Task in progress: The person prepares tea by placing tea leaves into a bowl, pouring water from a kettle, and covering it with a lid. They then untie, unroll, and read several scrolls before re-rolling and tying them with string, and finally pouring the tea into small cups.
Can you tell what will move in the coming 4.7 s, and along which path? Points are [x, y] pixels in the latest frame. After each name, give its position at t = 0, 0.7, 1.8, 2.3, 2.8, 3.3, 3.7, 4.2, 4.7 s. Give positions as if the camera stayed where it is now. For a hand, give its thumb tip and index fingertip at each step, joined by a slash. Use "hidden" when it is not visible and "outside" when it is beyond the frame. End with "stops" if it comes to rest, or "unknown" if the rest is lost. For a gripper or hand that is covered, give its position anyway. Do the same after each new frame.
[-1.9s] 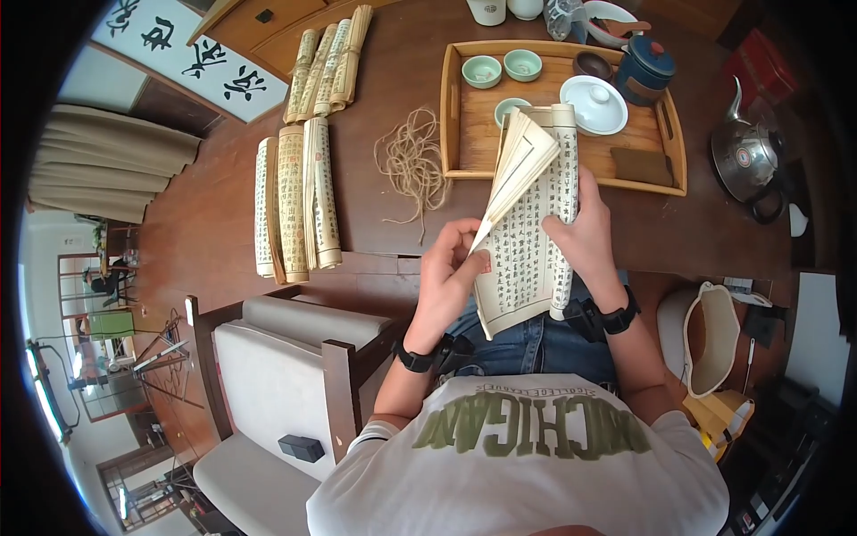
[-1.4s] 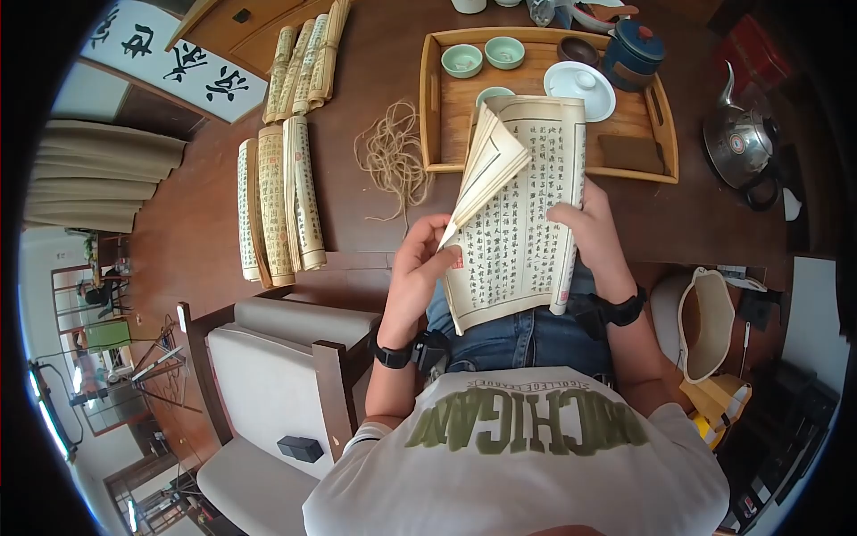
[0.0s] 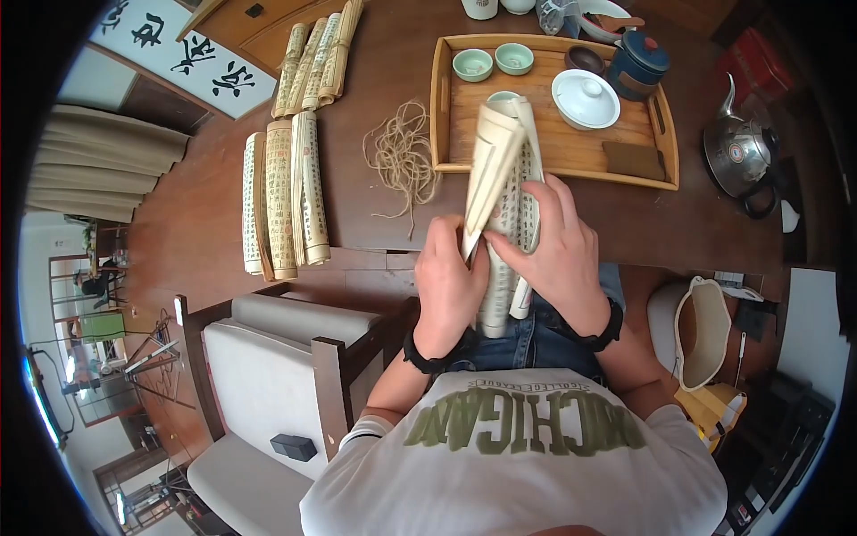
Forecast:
bundle of calligraphy scroll sheets: [503, 212] [493, 226] [502, 234] [509, 233] [513, 235] [502, 219] [508, 219] [505, 216] [498, 211]
left hand: [480, 242]/[463, 223] [476, 251]/[458, 233] [462, 244]/[449, 231] [463, 241]/[452, 226] [458, 236]/[451, 220] [466, 237]/[462, 220] [450, 229]/[460, 224] [444, 223]/[462, 231] [470, 251]/[462, 210]
right hand: [497, 233]/[532, 186] [517, 236]/[505, 207] [528, 276]/[533, 247] [551, 251]/[553, 226] [557, 267]/[563, 260] [566, 239]/[549, 217] [571, 218]/[566, 179] [573, 216]/[571, 174] [557, 202]/[544, 168]

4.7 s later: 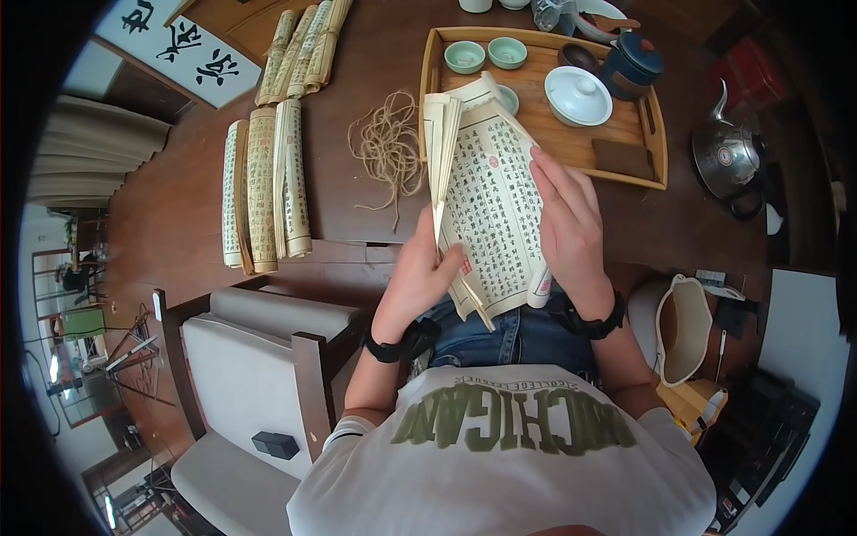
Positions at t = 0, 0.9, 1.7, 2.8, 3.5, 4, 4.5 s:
bundle of calligraphy scroll sheets: [487, 204] [516, 201] [497, 217] [517, 186] [541, 194] [549, 261] [551, 256]
left hand: [457, 244]/[449, 202] [472, 246]/[477, 224] [529, 266]/[497, 206] [537, 228]/[504, 141] [537, 248]/[523, 170] [520, 314]/[535, 262] [511, 281]/[509, 244]
right hand: [548, 196]/[537, 162] [517, 215]/[568, 147] [523, 245]/[549, 172] [459, 252]/[481, 98] [520, 262]/[585, 174] [571, 211]/[579, 204] [628, 196]/[596, 184]

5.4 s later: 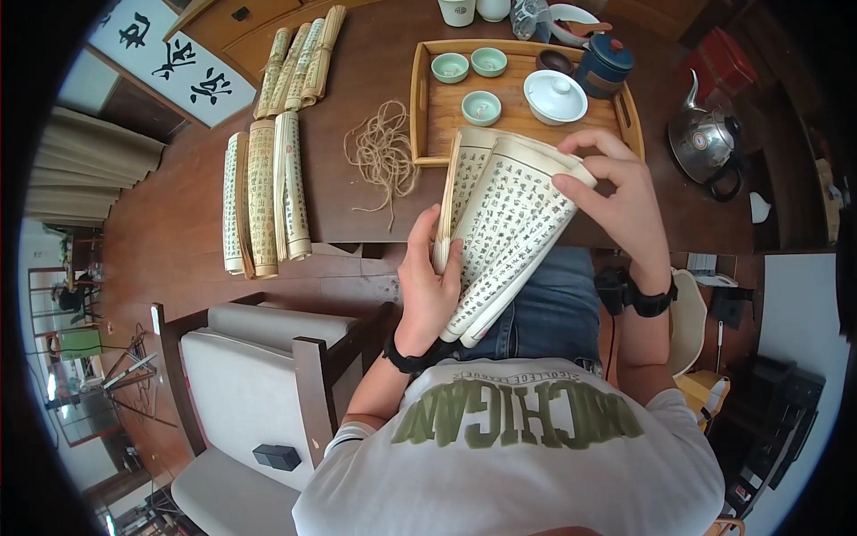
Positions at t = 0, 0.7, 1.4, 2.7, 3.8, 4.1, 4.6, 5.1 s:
bundle of calligraphy scroll sheets: [506, 228] [490, 221] [483, 222] [458, 213] [495, 178] [519, 185] [534, 179] [546, 229]
left hand: [452, 241]/[427, 206] [432, 237]/[431, 197] [427, 228]/[421, 240] [481, 268]/[436, 218] [535, 225]/[491, 122] [555, 218]/[524, 144] [547, 232]/[541, 175] [534, 244]/[518, 222]
right hand: [560, 187]/[570, 184] [561, 200]/[569, 194] [557, 214]/[564, 199] [467, 232]/[503, 163] [547, 234]/[563, 136] [503, 234]/[502, 130] [471, 217]/[497, 55] [546, 215]/[586, 128]

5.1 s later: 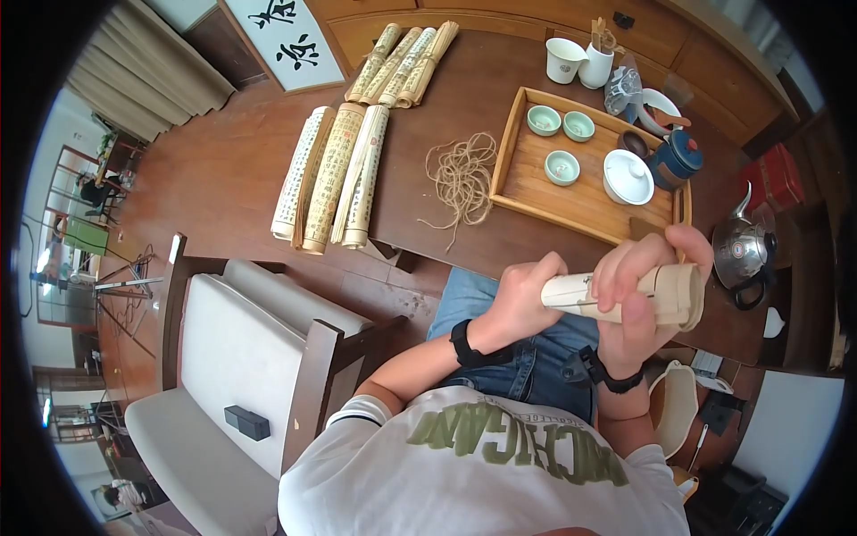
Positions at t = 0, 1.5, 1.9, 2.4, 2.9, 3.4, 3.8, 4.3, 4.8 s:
bundle of calligraphy scroll sheets: [600, 295] [423, 146] [417, 150] [347, 160] [327, 163] [405, 160] [477, 242] [396, 163] [448, 347]
piece of jute string: hidden [452, 174] [466, 133] [449, 85] [477, 113] [483, 209] [554, 225] [471, 253] [532, 258]
left hand: [576, 305]/[569, 282] [447, 186]/[432, 173] [451, 196]/[439, 177] [388, 174]/[376, 177] [367, 173]/[350, 168] [448, 219]/[436, 188] [437, 266]/[429, 242] [423, 221]/[396, 172] [411, 349]/[439, 307]
right hand: [621, 284]/[667, 226] [462, 173]/[455, 157] [461, 81]/[461, 99] outside/[498, 17] [494, 66]/[481, 97] [509, 196]/[510, 201] [600, 222]/[607, 212] [528, 295]/[530, 288] [593, 224]/[595, 221]

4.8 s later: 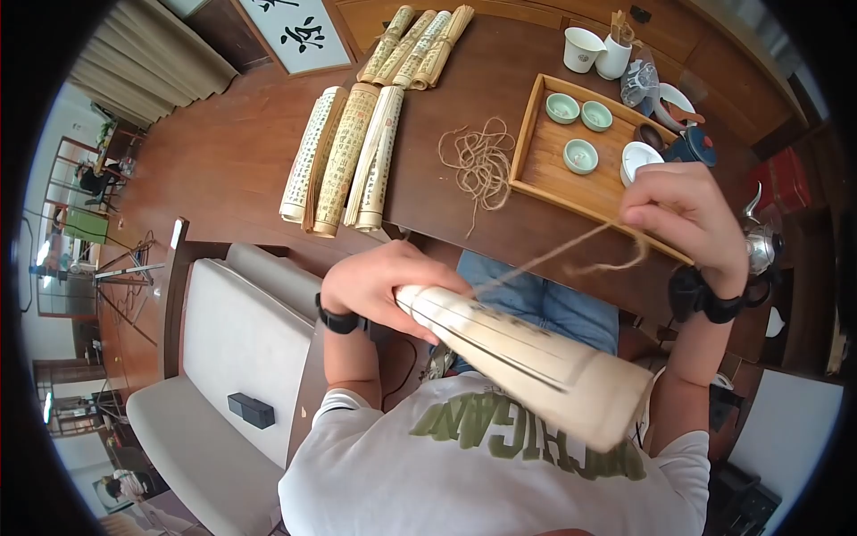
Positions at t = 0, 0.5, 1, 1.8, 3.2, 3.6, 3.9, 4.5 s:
bundle of calligraphy scroll sheets: [475, 335] [414, 159] [449, 164] [515, 289] [496, 200] stops
piece of jute string: [565, 247] [505, 224] [531, 236] [573, 253] [502, 222] [493, 218] [504, 202] [497, 217]
left hand: [436, 336]/[467, 294] [422, 191]/[434, 151] [467, 211]/[447, 174] [482, 303]/[490, 264] [488, 232]/[472, 219] [482, 232]/[472, 205] [489, 235]/[473, 197] [491, 219]/[488, 189]
right hand: [626, 215]/[626, 212] [553, 263]/[562, 263] [591, 272]/[597, 271] [620, 225]/[626, 214] [515, 224]/[517, 244] [506, 229]/[508, 230] [518, 211]/[518, 213] [508, 234]/[511, 234]

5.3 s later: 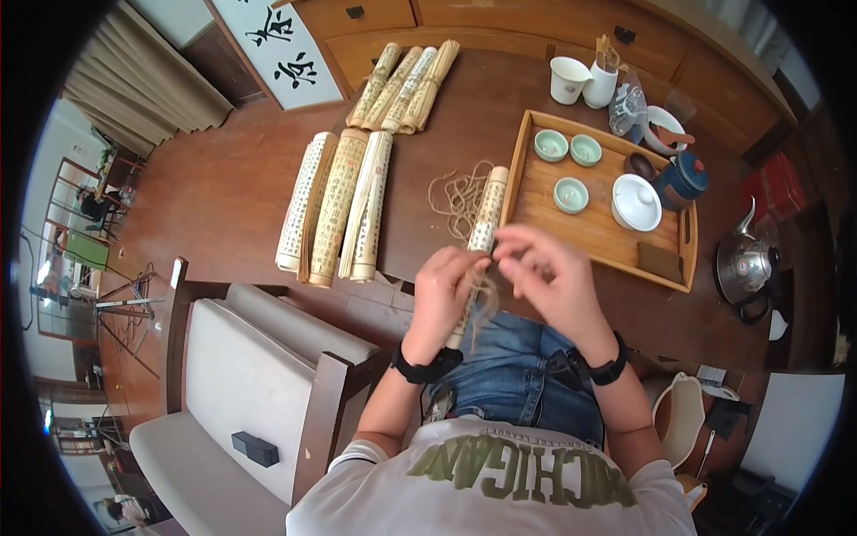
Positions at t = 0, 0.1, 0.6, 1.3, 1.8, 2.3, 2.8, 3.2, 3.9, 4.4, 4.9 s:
bundle of calligraphy scroll sheets: [478, 248] [476, 251] [473, 256] [482, 271] [482, 244] [480, 254] [478, 257] [482, 254] [483, 261] stops
piece of jute string: [482, 281] [476, 281] [451, 271] [472, 241] [473, 227] [463, 229] [483, 232] [478, 240] [482, 235] [483, 246] [480, 248]
left hand: [478, 264]/[481, 256] [478, 261]/[480, 250] [465, 253]/[477, 250] [470, 203]/[473, 180] [502, 208]/[479, 151] [479, 244]/[479, 176] [481, 220]/[479, 188] [443, 216]/[452, 194] [487, 236]/[498, 216] [444, 226]/[438, 223] [430, 226]/[421, 221]
right hand: [505, 266]/[499, 234] [509, 257]/[505, 226] [479, 263]/[473, 253] [486, 237]/[482, 239] [475, 240]/[471, 223] [483, 240]/[477, 233] [489, 234]/[484, 233] [496, 235]/[482, 237] [504, 238]/[504, 228] [520, 264]/[532, 271] [524, 272]/[534, 279]

